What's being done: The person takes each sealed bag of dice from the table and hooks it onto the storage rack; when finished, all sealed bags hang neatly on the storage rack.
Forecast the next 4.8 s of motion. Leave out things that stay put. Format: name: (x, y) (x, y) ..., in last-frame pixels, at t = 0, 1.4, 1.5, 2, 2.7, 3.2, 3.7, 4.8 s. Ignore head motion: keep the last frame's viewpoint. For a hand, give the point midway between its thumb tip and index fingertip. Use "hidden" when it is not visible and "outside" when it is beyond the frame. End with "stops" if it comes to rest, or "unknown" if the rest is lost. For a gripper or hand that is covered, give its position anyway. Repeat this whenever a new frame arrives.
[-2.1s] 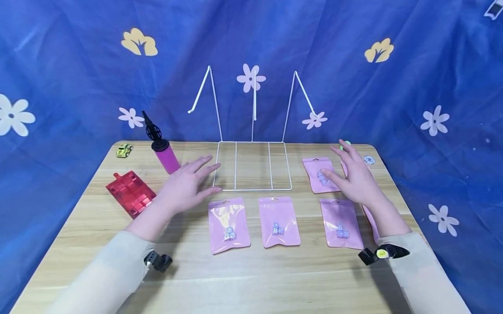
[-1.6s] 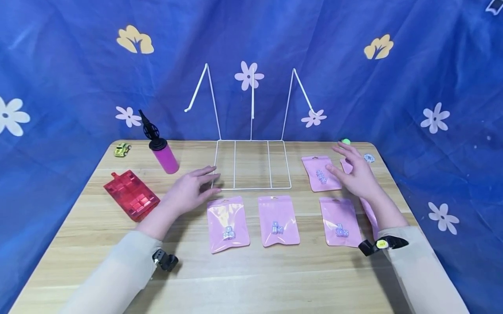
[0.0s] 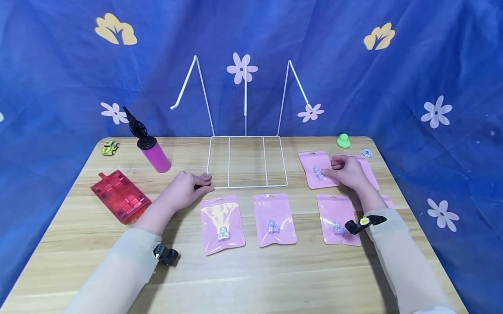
pink sealed bag of dice: (317, 169) (319, 164) (320, 163) (324, 159) (320, 156) (314, 142) (308, 138) (300, 118)
right hand: (314, 165) (319, 165) (320, 165) (325, 163) (321, 161) (314, 148) (308, 143) (298, 123)

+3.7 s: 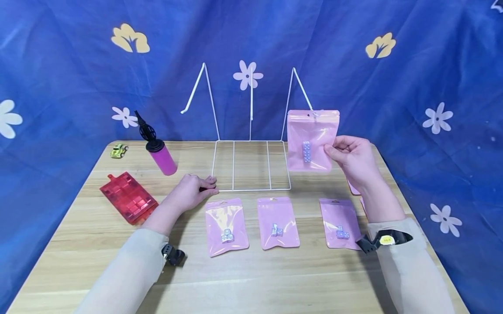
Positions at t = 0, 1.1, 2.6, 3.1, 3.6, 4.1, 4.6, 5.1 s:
pink sealed bag of dice: (311, 141) (301, 122) (300, 106) stops
pink sealed bag of dice: (355, 185) (355, 185) (355, 185) (355, 185) (355, 185) (360, 175) (356, 171) (355, 167)
right hand: (312, 146) (302, 127) (322, 130) (348, 152) (360, 167) (362, 177) (360, 175) (359, 171)

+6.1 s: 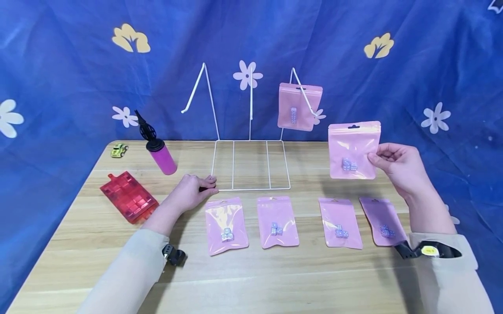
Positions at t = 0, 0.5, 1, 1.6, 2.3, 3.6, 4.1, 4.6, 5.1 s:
pink sealed bag of dice: (353, 151) (341, 145) (319, 140) (312, 140) (305, 132) (302, 119) stops
right hand: (355, 154) (344, 149) (320, 145) (313, 145) (306, 137) (311, 134) (333, 156) (348, 182) (351, 200)

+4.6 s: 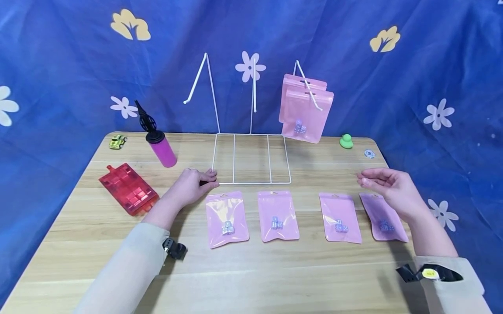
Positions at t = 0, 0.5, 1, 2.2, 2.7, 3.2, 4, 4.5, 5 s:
pink sealed bag of dice: (340, 218) (340, 218) (340, 218) (338, 217) (339, 215) (339, 206) (316, 174) (282, 162) (258, 145)
right hand: (350, 178) (352, 196) (353, 201) (341, 216) (341, 213) (341, 207) (321, 177) (289, 165) (265, 150)

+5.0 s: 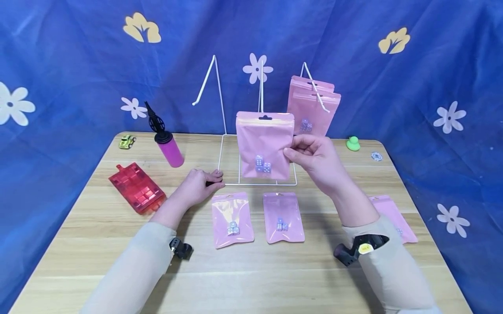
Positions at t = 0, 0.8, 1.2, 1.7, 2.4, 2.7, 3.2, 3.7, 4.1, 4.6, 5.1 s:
pink sealed bag of dice: (265, 147) (259, 124) (260, 110) (261, 104) (263, 100) stops
right hand: (271, 151) (262, 129) (261, 115) (262, 110) (294, 147) (323, 164) (361, 184) (384, 195) (390, 206) (389, 214) (391, 212)

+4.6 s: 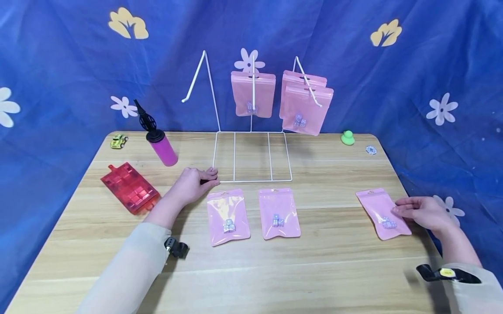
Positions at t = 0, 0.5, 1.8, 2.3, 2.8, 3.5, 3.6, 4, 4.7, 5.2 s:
pink sealed bag of dice: (383, 214) (386, 212) (386, 176) (342, 157) (300, 146) (259, 137) (256, 136) (253, 134) (252, 122) (252, 118)
right hand: (383, 208) (385, 206) (364, 171) (336, 155) (303, 147) (265, 139) (262, 138) (258, 136) (256, 125) (256, 121)

